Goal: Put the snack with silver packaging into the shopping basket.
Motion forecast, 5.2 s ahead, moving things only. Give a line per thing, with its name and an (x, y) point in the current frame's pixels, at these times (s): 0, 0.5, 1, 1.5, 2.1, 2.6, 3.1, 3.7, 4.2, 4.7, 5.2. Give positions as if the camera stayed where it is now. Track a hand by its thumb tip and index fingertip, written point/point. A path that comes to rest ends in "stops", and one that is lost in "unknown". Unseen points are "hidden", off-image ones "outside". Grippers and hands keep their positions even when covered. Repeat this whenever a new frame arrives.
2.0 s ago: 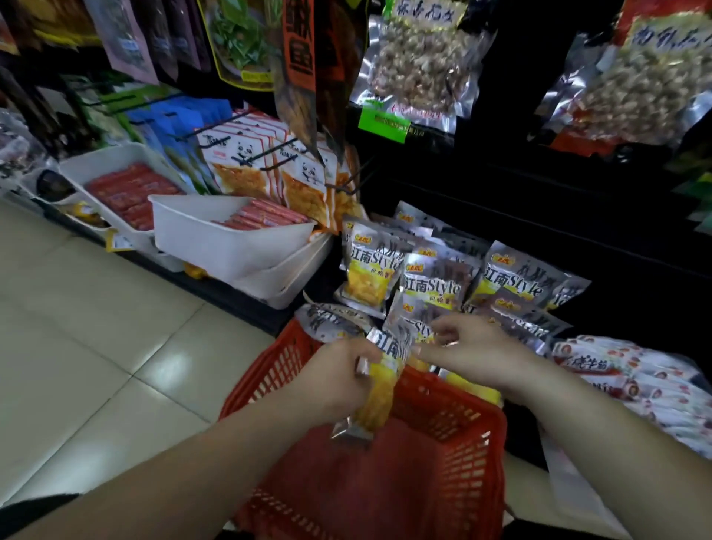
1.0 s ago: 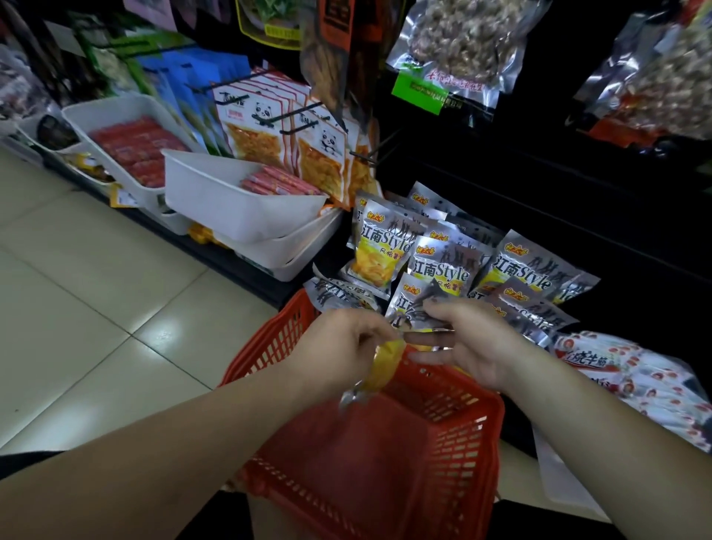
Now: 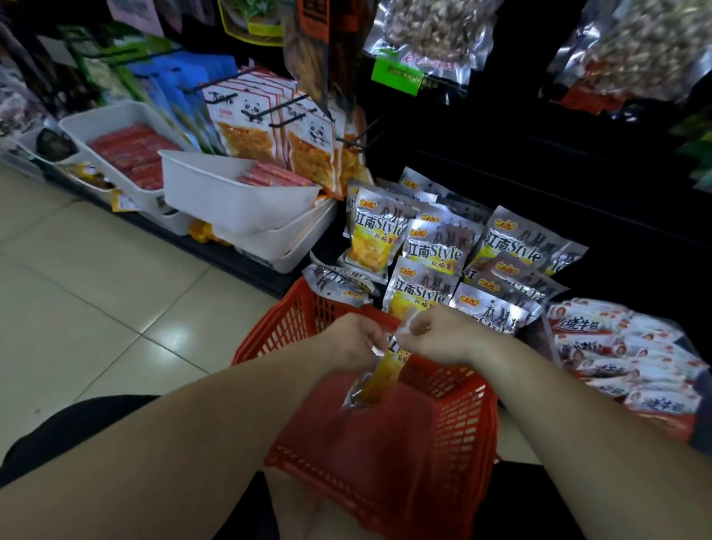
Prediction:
silver and yellow snack packet: (380, 373) (385, 393) stops
silver and yellow snack packet: (375, 232) (375, 232) (375, 232) (370, 236) (374, 202) (398, 226) (422, 261) (432, 243) (423, 216) (430, 215) (428, 232)
left hand: (366, 355)/(382, 353) (340, 323)/(355, 326) (363, 218)/(370, 214) (344, 228)/(354, 221) (365, 206)/(357, 187) (389, 199)/(372, 211) (403, 222)/(392, 214) (404, 237)/(395, 224) (406, 243)/(396, 185) (432, 258)/(446, 209) (402, 227)/(399, 201)
right hand: (397, 334)/(415, 345) (389, 322)/(397, 334) (373, 233)/(377, 219) (390, 215)/(393, 210) (393, 183)/(394, 180) (410, 208)/(430, 193) (434, 233)/(448, 192) (450, 218)/(469, 186) (438, 247)/(457, 187) (435, 216)/(435, 173) (461, 243)/(456, 195)

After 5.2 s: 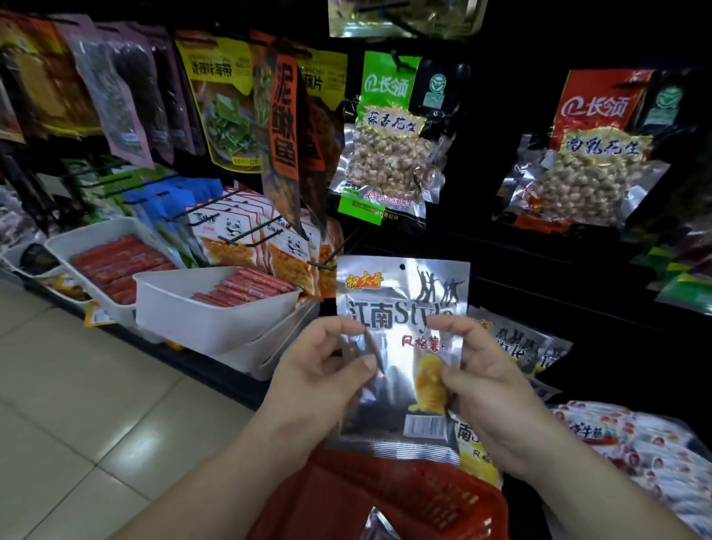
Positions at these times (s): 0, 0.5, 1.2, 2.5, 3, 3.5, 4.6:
silver and yellow snack packet: (400, 359) (398, 367) (412, 347) (335, 310) (351, 343) (345, 342) (339, 367)
left hand: (371, 362)/(366, 336) (361, 353)/(350, 291) (360, 377)/(369, 338) (329, 321)/(325, 302) (314, 363)/(320, 359) (317, 352)/(329, 337) (321, 328)/(330, 322)
right hand: (435, 372)/(422, 326) (411, 376)/(426, 305) (416, 396)/(432, 306) (347, 320)/(358, 312) (359, 377)/(348, 346) (366, 345)/(368, 320) (401, 295)/(392, 289)

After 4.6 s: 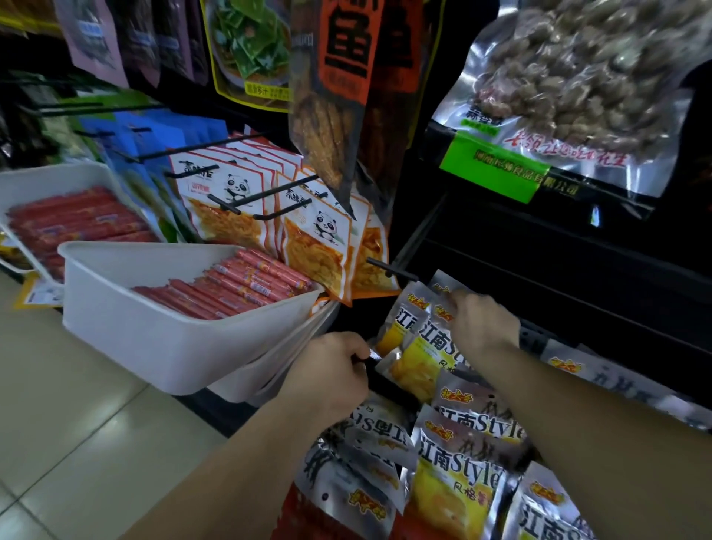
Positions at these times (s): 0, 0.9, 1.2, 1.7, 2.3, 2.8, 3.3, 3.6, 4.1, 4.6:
silver and yellow snack packet: (429, 351) (462, 427) outside outside outside outside outside outside outside outside
left hand: (356, 356)/(368, 346) (458, 382)/(390, 378) (587, 512)/outside (548, 480)/(508, 419) outside/(571, 377) outside/(569, 414) outside outside (562, 536)/(535, 393) outside/(563, 493)
right hand: (469, 314)/(455, 303) (509, 326)/(524, 278) outside outside outside outside outside outside outside outside

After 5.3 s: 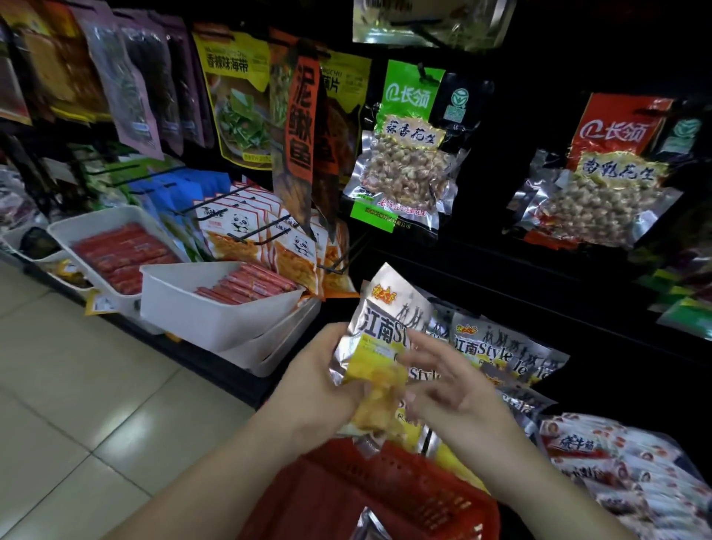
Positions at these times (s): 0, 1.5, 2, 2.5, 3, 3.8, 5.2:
silver and yellow snack packet: (378, 354) (354, 349) (355, 348) hidden hidden hidden hidden
silver and yellow snack packet: (375, 309) (375, 309) (362, 319) (352, 320) (376, 362) (404, 392) (411, 354)
left hand: (364, 382)/(373, 340) (332, 356)/(340, 349) (331, 345)/(339, 334) (356, 322)/(338, 322) (366, 333)/(354, 329) (373, 354)/(351, 310) (410, 402)/(413, 343)
right hand: (402, 395)/(414, 326) (372, 336)/(366, 330) (381, 310)/(378, 307) (371, 299)/(367, 293) (389, 342)/(414, 330) (417, 354)/(445, 304) (425, 360)/(424, 314)

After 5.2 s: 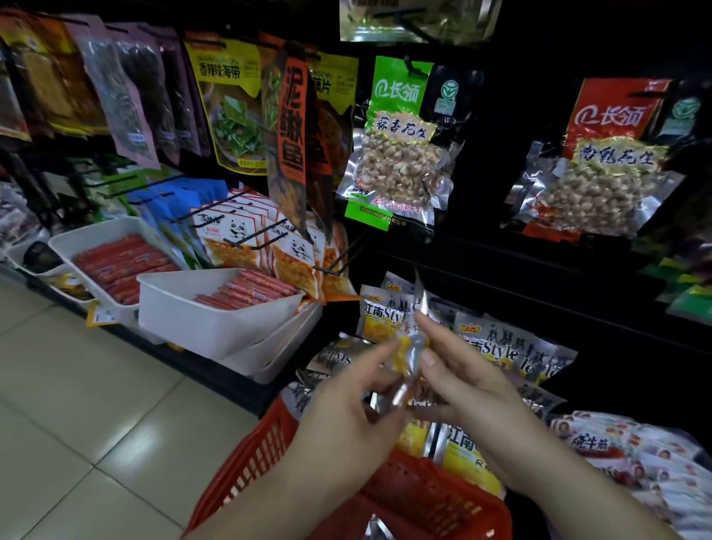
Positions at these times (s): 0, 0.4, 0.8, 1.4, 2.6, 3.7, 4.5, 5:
silver and yellow snack packet: (409, 354) (412, 366) (421, 365) (421, 365) (367, 297) (352, 346) (361, 346) hidden
left hand: (411, 404)/(412, 342) (379, 366)/(377, 336) (397, 404)/(392, 332) (392, 385)/(399, 344) (325, 356)/(329, 344) (316, 347)/(321, 349) (336, 332)/(346, 318) (370, 319)/(358, 284)
right hand: (424, 359)/(422, 312) (438, 372)/(431, 317) (423, 364)/(436, 316) (416, 411)/(424, 319) (376, 294)/(390, 298) (362, 342)/(361, 340) (395, 304)/(393, 306) (397, 298)/(396, 291)

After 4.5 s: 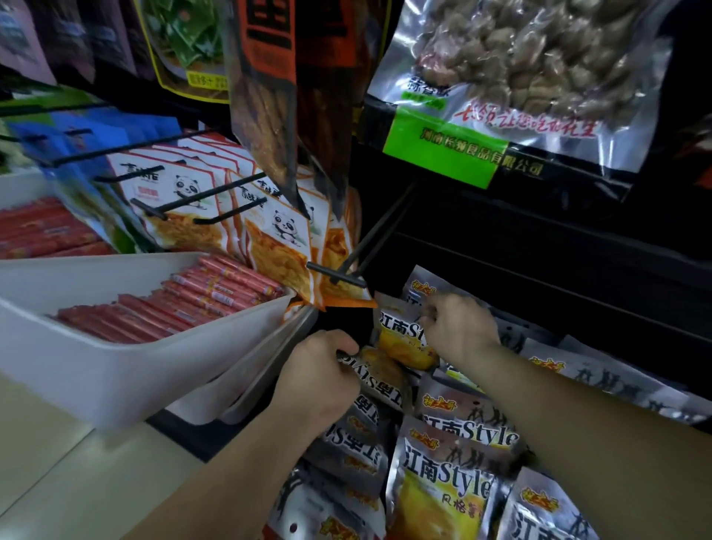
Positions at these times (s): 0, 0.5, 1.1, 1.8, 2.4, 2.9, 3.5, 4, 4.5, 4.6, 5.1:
silver and yellow snack packet: (405, 332) (436, 339) hidden outside outside outside outside outside outside outside outside
left hand: (341, 361)/(356, 338) (413, 365)/(392, 296) unknown
right hand: (428, 315)/(425, 317) (477, 332)/(478, 320) unknown

